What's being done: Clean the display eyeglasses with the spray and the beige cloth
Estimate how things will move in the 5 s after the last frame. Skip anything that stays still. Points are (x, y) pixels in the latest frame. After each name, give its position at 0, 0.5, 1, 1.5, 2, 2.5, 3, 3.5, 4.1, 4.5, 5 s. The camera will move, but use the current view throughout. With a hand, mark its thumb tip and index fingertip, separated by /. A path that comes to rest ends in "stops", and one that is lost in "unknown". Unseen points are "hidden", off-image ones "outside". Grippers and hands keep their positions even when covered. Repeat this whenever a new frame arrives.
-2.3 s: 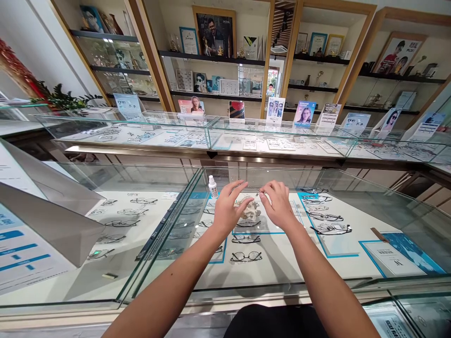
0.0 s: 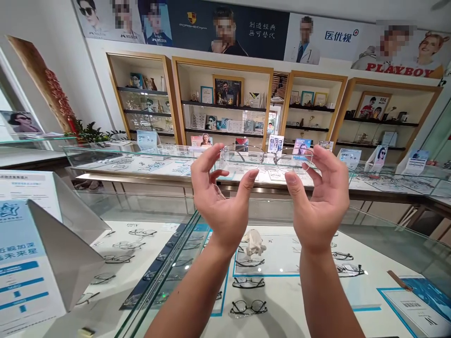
thin silver-framed eyeglasses: (265, 160) (266, 158) (264, 160) (269, 166) (269, 165) (265, 165) (271, 169) (290, 186) (250, 206) (249, 209) (250, 211)
left hand: (254, 170)/(220, 144) (258, 173)/(222, 147) (259, 176)/(218, 152) (258, 173)/(225, 150) (256, 169)/(233, 152) (254, 168)/(228, 152) (262, 171)/(234, 158) (292, 196)/(265, 178) (248, 214)/(226, 202) (248, 214)/(229, 202) (249, 215)/(233, 203)
right hand: (290, 176)/(314, 146) (289, 178)/(313, 148) (287, 178)/(308, 149) (285, 176)/(314, 152) (283, 176)/(310, 152) (278, 179)/(306, 156) (285, 178)/(313, 152) (299, 199)/(311, 182) (265, 216)/(268, 199) (271, 211)/(269, 205) (273, 210)/(271, 209)

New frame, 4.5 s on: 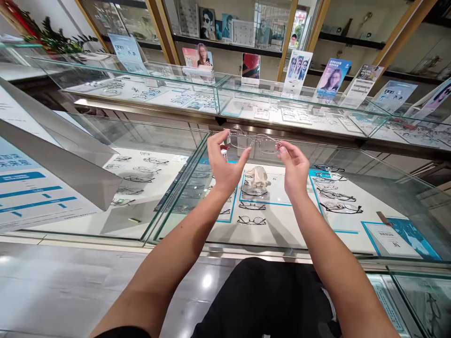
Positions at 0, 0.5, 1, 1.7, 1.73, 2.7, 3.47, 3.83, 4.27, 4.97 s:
thin silver-framed eyeglasses: (254, 144) (255, 146) (255, 149) (265, 163) (265, 163) (259, 157) (269, 136) (359, 172) hidden hidden
left hand: (252, 150)/(230, 133) (253, 151)/(234, 135) (255, 152)/(235, 137) (265, 166)/(256, 144) (265, 166)/(256, 144) (265, 160)/(261, 164) (269, 145)/(265, 147) (348, 169)/(345, 170) (335, 179)/(336, 177) (332, 171)/(327, 170)
right hand: (281, 149)/(279, 142) (283, 148)/(280, 147) (279, 150)/(276, 151) (272, 163)/(268, 164) (271, 164)/(267, 164) (264, 161)/(263, 155) (270, 154)/(269, 164) (267, 156)/(267, 171) stops

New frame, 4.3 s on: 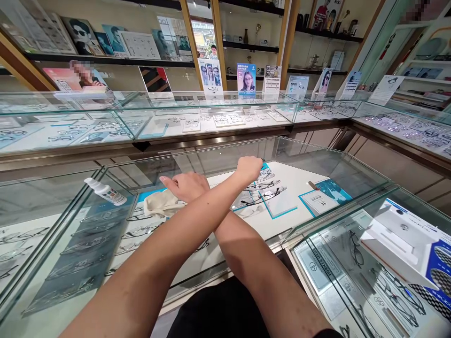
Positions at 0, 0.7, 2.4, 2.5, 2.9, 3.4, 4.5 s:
eyeglasses with dark temples: hidden (255, 169) (135, 200) (143, 198) (139, 205) (136, 186) (142, 184)
left hand: (254, 174)/(257, 171) (252, 167)/(248, 167) (126, 206)/(136, 207) (132, 203)/(142, 204) (129, 209)/(140, 209) (126, 192)/(137, 190) (124, 193)/(133, 193)

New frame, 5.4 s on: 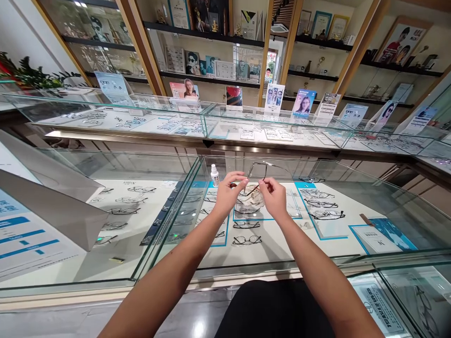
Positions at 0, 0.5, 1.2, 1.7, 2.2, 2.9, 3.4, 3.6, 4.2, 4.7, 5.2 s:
eyeglasses with dark temples: (256, 177) (251, 179) (256, 182) (260, 184) (268, 178) (261, 180) (256, 182) (255, 180) (253, 181) (266, 174) (271, 171)
small white spray bottle: (215, 175) (215, 175) (215, 175) (215, 175) (215, 175) (233, 180) (239, 188) (241, 188) (242, 185) (251, 192) (217, 175)
left hand: (248, 180)/(248, 181) (237, 172)/(235, 172) (253, 186)/(253, 185) (253, 186)/(256, 183) (226, 176)/(210, 164) (231, 167)/(239, 178) (235, 169)/(245, 190) (241, 173)/(247, 188) (244, 177)/(246, 188) (254, 186)/(251, 198) (225, 180)/(219, 178)
right hand: (260, 181)/(260, 186) (266, 177)/(271, 187) (251, 190)/(246, 180) (254, 188)/(249, 180) (262, 182)/(257, 184) (259, 184)/(254, 190) (255, 187)/(252, 194) (255, 186)/(252, 194) (255, 187)/(250, 196) (264, 178)/(258, 185) (270, 174)/(263, 181)

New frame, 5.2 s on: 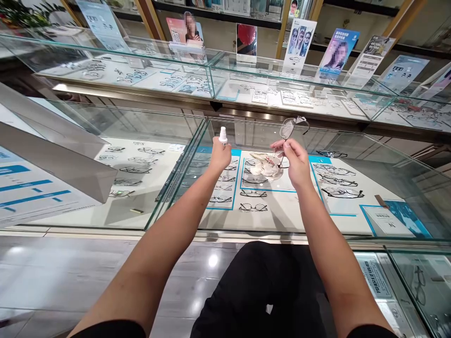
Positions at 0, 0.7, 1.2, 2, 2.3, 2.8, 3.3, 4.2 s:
eyeglasses with dark temples: (288, 137) (297, 134) (296, 134) (274, 144) (272, 144) (274, 144) (270, 146) (266, 149)
beige cleaning cloth: (266, 167) (266, 167) (269, 165) (257, 148) (257, 146) (259, 146) (261, 148) (263, 151)
left hand: (232, 147)/(225, 143) (240, 146)/(229, 136) (268, 167)/(268, 165) (254, 138)/(256, 141) (253, 139)/(256, 139) (251, 131)/(260, 138) (261, 143)/(259, 146) (262, 147)/(261, 153)
right hand: (286, 141)/(276, 149) (295, 137)/(282, 145) (296, 135)/(284, 144) (270, 151)/(265, 160) (267, 153)/(263, 162) (269, 151)/(265, 159) (266, 154)/(262, 163) (262, 160)/(260, 169)

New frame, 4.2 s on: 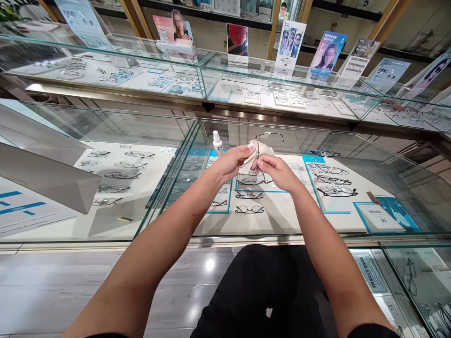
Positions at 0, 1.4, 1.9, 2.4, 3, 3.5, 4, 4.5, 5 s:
beige cleaning cloth: (258, 153) (264, 152) (266, 151) (259, 149) (260, 150) (258, 150) (258, 152) (246, 142) (235, 179)
left hand: (257, 148)/(255, 155) (263, 153)/(261, 154) (266, 154)/(264, 156) (256, 143)/(257, 150) (262, 155)/(257, 148) (255, 146)/(257, 149) (259, 149)/(254, 153) (231, 124)/(241, 134) (238, 148)/(240, 162)
right hand: (256, 162)/(255, 171) (253, 162)/(257, 173) (256, 157)/(259, 173) (258, 158)/(255, 167) (257, 160)/(253, 170) (260, 158)/(256, 168) (254, 161)/(250, 170) (266, 153)/(259, 160) (260, 165)/(250, 164)

